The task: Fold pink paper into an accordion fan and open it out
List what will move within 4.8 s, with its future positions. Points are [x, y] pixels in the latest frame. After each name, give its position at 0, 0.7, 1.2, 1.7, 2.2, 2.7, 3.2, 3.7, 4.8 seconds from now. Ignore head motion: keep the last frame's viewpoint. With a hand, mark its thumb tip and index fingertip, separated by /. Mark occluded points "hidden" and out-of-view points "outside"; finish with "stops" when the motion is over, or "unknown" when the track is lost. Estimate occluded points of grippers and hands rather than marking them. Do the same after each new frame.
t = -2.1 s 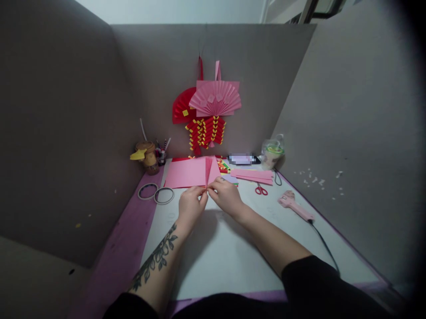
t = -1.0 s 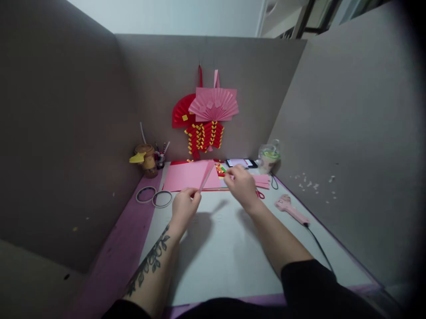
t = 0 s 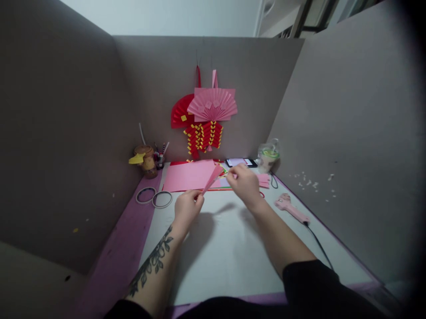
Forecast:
pink accordion-folded paper fan: [211, 179] [213, 179] [213, 179] [215, 181] [217, 183] [204, 191] [208, 192] [208, 197] [217, 210]
left hand: [199, 196]/[203, 196] [200, 195]/[204, 195] [200, 196]/[204, 196] [202, 197]/[206, 198] [203, 197]/[207, 198] [206, 195]/[207, 198] [209, 196]/[211, 199] [209, 197]/[210, 201] [211, 195]/[213, 194]
right hand: [232, 173]/[229, 176] [319, 225]/[323, 227] [254, 189]/[255, 189] [250, 190]/[252, 193] [320, 244]/[314, 245] [234, 204]/[232, 207] [264, 228]/[266, 231] [217, 199]/[207, 194] [217, 207]/[213, 205]

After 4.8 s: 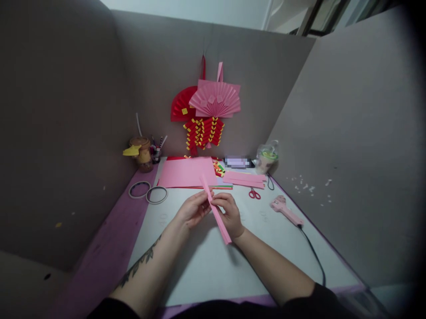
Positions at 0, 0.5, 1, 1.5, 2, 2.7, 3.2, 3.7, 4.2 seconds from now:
pink accordion-folded paper fan: [215, 209] [214, 210] [215, 209] [211, 197] [208, 213] [207, 201] [207, 197] stops
left hand: [209, 193]/[211, 192] [209, 192]/[211, 193] [209, 192]/[210, 193] [210, 192]/[212, 191] [207, 194]/[206, 192] [210, 196]/[210, 196] [207, 194]/[210, 188] [208, 193]/[206, 181] [207, 189]/[210, 186]
right hand: [215, 206]/[211, 204] [215, 208]/[213, 200] [215, 207]/[212, 205] [209, 206]/[208, 206] [213, 211]/[206, 207] [208, 208]/[205, 209] [206, 208]/[206, 211] [206, 210]/[207, 212] [206, 212]/[206, 213]

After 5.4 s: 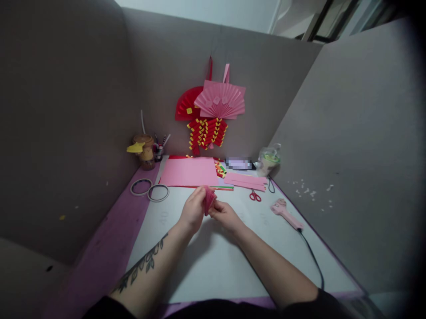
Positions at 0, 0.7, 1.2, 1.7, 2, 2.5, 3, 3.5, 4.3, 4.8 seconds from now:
pink accordion-folded paper fan: [209, 199] [208, 197] [210, 199] [210, 198] [211, 201] [195, 199] [222, 204] [223, 199] [222, 208] [220, 197]
left hand: [206, 187]/[213, 191] [205, 186]/[213, 187] [210, 189]/[214, 182] [213, 192]/[215, 189] [209, 190]/[215, 192] [194, 180]/[199, 182] [219, 195]/[221, 193] [225, 201]/[227, 204] [222, 209]/[224, 215] [217, 202]/[219, 195]
right hand: [207, 210]/[207, 213] [209, 206]/[210, 214] [209, 205]/[211, 214] [206, 207]/[207, 214] [205, 208]/[207, 215] [213, 200]/[208, 201] [231, 195]/[228, 197] [229, 194]/[226, 195] [230, 199]/[230, 195] [233, 194]/[233, 194]

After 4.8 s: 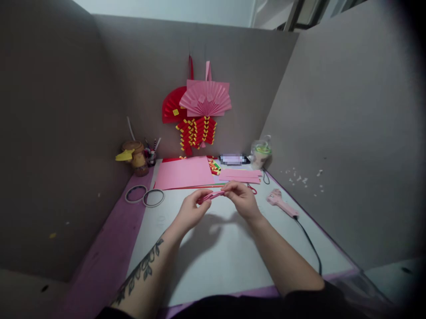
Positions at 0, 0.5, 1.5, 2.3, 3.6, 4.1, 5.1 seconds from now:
left hand: [210, 201]/[213, 194] [213, 201]/[215, 201] [207, 204]/[209, 208] [202, 200]/[213, 198] [203, 202]/[207, 200] stops
right hand: [225, 192]/[225, 192] [222, 193]/[221, 194] [215, 198]/[215, 199] [222, 190]/[222, 191] [219, 196]/[217, 197] [218, 195]/[218, 197] [226, 190]/[226, 191]

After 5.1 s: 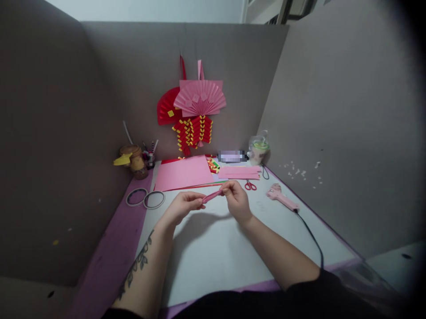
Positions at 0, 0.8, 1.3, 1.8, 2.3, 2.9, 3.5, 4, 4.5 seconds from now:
pink accordion-folded paper fan: [212, 196] [210, 198] [210, 203] [212, 199] [217, 195] [219, 193] stops
left hand: [205, 201]/[207, 199] [208, 199]/[209, 201] [211, 200]/[213, 207] [213, 199]/[213, 208] [215, 203]/[214, 198] [212, 202]/[212, 196] [208, 199]/[208, 201] stops
right hand: [224, 187]/[224, 189] [214, 194]/[215, 197] [216, 192]/[217, 194] [212, 198]/[210, 192] [218, 193]/[218, 193] [216, 195]/[216, 194] [216, 195]/[217, 196] [218, 191]/[218, 192] [218, 192]/[217, 193]

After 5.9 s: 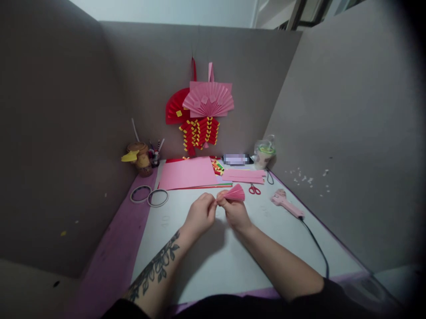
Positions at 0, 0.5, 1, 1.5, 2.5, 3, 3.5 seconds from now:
pink accordion-folded paper fan: [232, 195] [223, 196] [221, 196] [222, 193] [220, 198] [215, 194] [201, 183]
left hand: [214, 203]/[214, 210] [215, 204]/[214, 211] [211, 202]/[212, 207] [210, 199]/[211, 202] [210, 194]/[212, 190] [217, 203]/[217, 199] [203, 190]/[200, 187]
right hand: [218, 197]/[218, 200] [229, 189]/[231, 194] [228, 189]/[228, 193] [233, 186]/[233, 191] [232, 189]/[229, 191] [226, 194]/[219, 183] [223, 190]/[223, 192]

